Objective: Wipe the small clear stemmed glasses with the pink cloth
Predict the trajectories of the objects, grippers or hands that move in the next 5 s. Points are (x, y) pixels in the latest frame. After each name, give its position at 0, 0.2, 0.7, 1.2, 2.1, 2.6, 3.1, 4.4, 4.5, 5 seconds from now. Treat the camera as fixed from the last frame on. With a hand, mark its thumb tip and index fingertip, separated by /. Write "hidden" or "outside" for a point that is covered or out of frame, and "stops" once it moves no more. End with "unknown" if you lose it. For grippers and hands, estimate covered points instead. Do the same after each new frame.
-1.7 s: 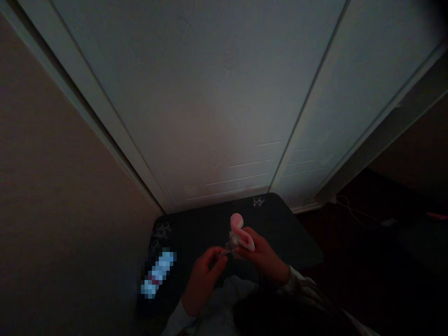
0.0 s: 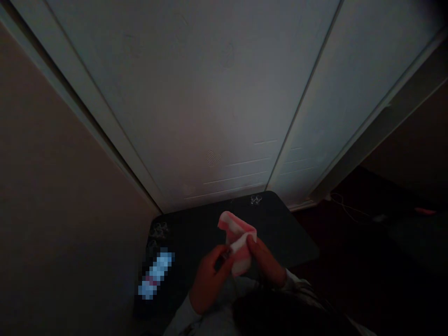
pink and white cloth: (239, 241) (236, 243) (236, 253) (237, 266) (236, 259) (232, 257) (237, 252) (232, 266) stops
small clear stemmed glass: (227, 251) (225, 256) (224, 255) (230, 264) (226, 262) (219, 262) (226, 254) (222, 265) (224, 262) (222, 261)
left hand: (232, 257)/(233, 254) (237, 260)/(238, 254) (226, 254)/(228, 252) (237, 266)/(237, 262) (224, 264)/(225, 261) (228, 267)/(229, 254) (225, 254)/(227, 246) (230, 268)/(227, 259) (230, 265)/(228, 257) (226, 263)/(224, 254)
right hand: (248, 234)/(234, 236) (240, 246)/(231, 230) (233, 266)/(226, 247) (233, 276)/(231, 272) (234, 271)/(227, 255) (231, 259)/(226, 240) (230, 260)/(228, 251) (226, 273)/(228, 273) (228, 271)/(231, 275) (227, 274)/(226, 275)

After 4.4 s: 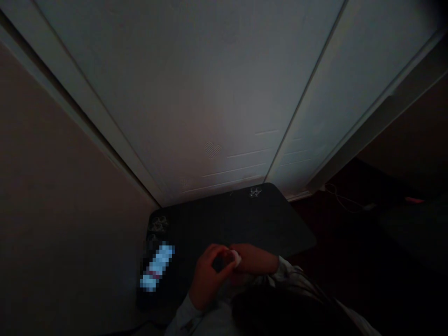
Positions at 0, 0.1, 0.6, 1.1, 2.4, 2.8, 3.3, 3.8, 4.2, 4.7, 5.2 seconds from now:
pink and white cloth: (234, 259) (236, 257) (235, 258) (237, 267) (239, 248) (235, 252) (244, 248) (243, 239) (241, 239) (239, 248) (235, 259)
small clear stemmed glass: (225, 259) (227, 256) (225, 255) (229, 264) (228, 244) (225, 258) (231, 253) (233, 245) (232, 244) (226, 258) (224, 262)
left hand: (233, 262)/(230, 254) (234, 259)/(231, 251) (229, 257)/(227, 248) (236, 274)/(239, 260) (226, 253)/(223, 244) (226, 267)/(225, 256) (233, 261)/(226, 248) (232, 254)/(229, 242) (234, 249)/(229, 235) (219, 254)/(222, 248) (229, 266)/(232, 253)
right hand: (229, 267)/(231, 266) (231, 265)/(234, 268) (230, 267)/(229, 268) (228, 284)/(233, 283) (237, 243)/(230, 237) (231, 244)/(227, 247) (247, 244)/(237, 236) (242, 240)/(233, 235) (242, 239)/(231, 235) (231, 250)/(229, 246) (230, 273)/(221, 261)

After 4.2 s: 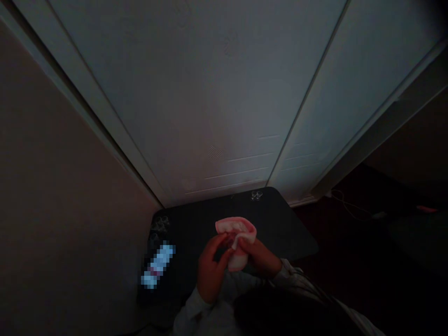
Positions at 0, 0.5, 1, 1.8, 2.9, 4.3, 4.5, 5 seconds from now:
pink and white cloth: (237, 239) (235, 247) (231, 259) (234, 252) (229, 251) (224, 243) (224, 243) (232, 253)
small clear stemmed glass: (229, 244) (222, 256) (221, 261) (226, 255) (223, 253) (216, 251) (218, 253) (226, 254)
left hand: (230, 249)/(226, 235) (215, 253)/(219, 247) (225, 266)/(229, 253) (224, 256)/(220, 252) (230, 256)/(226, 246) (221, 254)/(219, 247) (224, 256)/(224, 249) (232, 258)/(232, 250)
right hand: (238, 239)/(228, 236) (227, 249)/(225, 245) (226, 272)/(218, 261) (229, 267)/(224, 237) (224, 253)/(224, 253) (231, 252)/(222, 243) (229, 253)/(222, 240) (229, 259)/(228, 254)

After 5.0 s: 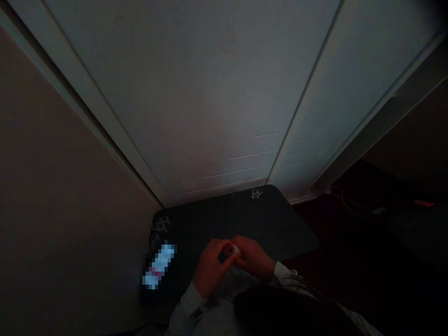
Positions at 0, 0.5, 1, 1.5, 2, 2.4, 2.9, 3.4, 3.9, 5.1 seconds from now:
pink and white cloth: (234, 250) (227, 254) (222, 253) (221, 255) (224, 249) (235, 246) (233, 247) stops
small clear stemmed glass: (227, 251) (221, 256) (212, 249) (211, 253) (216, 242) (226, 242) (224, 244) (221, 245) (222, 244) (225, 244)
left hand: (234, 255)/(234, 247) (228, 260)/(227, 255) (215, 252)/(214, 245) (205, 250)/(204, 242) (213, 243)/(216, 241) (222, 241)/(225, 238) (218, 241)/(221, 239) (226, 244)/(225, 239) (226, 245)/(227, 236) (222, 246)/(218, 230)
right hand: (231, 256)/(230, 251) (224, 259)/(224, 255) (220, 260)/(217, 250) (218, 263)/(215, 251) (224, 251)/(223, 238) (236, 254)/(231, 238) (235, 257)/(229, 240) (235, 255)/(226, 236) (230, 253)/(223, 240) (229, 256)/(226, 234)

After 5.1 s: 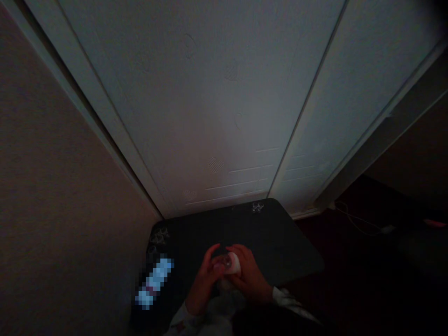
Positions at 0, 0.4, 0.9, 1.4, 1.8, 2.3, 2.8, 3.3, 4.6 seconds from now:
pink and white cloth: (231, 265) (234, 269) (235, 261) (232, 254) (220, 263) (222, 266) (222, 271) (222, 270) (224, 266)
small clear stemmed glass: (225, 260) (230, 267) (236, 260) (232, 252) (219, 253) (227, 262) (227, 266) hidden (229, 262)
left hand: (221, 263)/(218, 245) (236, 276)/(225, 249) (213, 254)/(210, 247) (233, 270)/(232, 253) (227, 263)/(222, 259) (225, 270)/(227, 259) (226, 268)/(230, 268) (224, 268)/(223, 271) (224, 260)/(225, 264)
right hand: (228, 274)/(226, 250) (229, 273)/(226, 250) (230, 260)/(226, 255) (226, 264)/(224, 240) (223, 271)/(219, 246) (228, 266)/(221, 254) (226, 274)/(220, 263) (224, 267)/(225, 267) (229, 264)/(230, 263)

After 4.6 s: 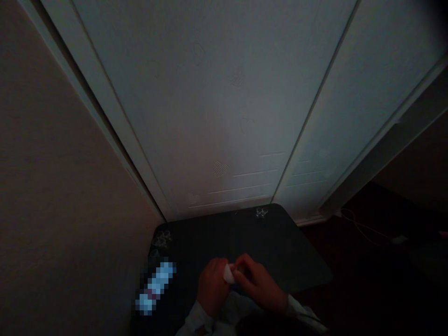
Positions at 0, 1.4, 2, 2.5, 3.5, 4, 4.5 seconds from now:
pink and white cloth: (228, 273) (218, 275) (222, 271) (227, 284) (220, 277) (215, 275) (216, 274)
small clear stemmed glass: (234, 270) (228, 279) (233, 272) (234, 278) (227, 272) (226, 275) (227, 281)
left hand: (229, 267)/(229, 271) (222, 272)/(224, 262) (227, 267)/(228, 270) (234, 286)/(227, 285) (223, 268)/(222, 279) stops
right hand: (234, 272)/(235, 271) (234, 278)/(235, 276) (236, 279)/(235, 272) (232, 279)/(233, 276) (228, 263)/(231, 270) (227, 282)/(226, 276) (229, 289)/(225, 279)

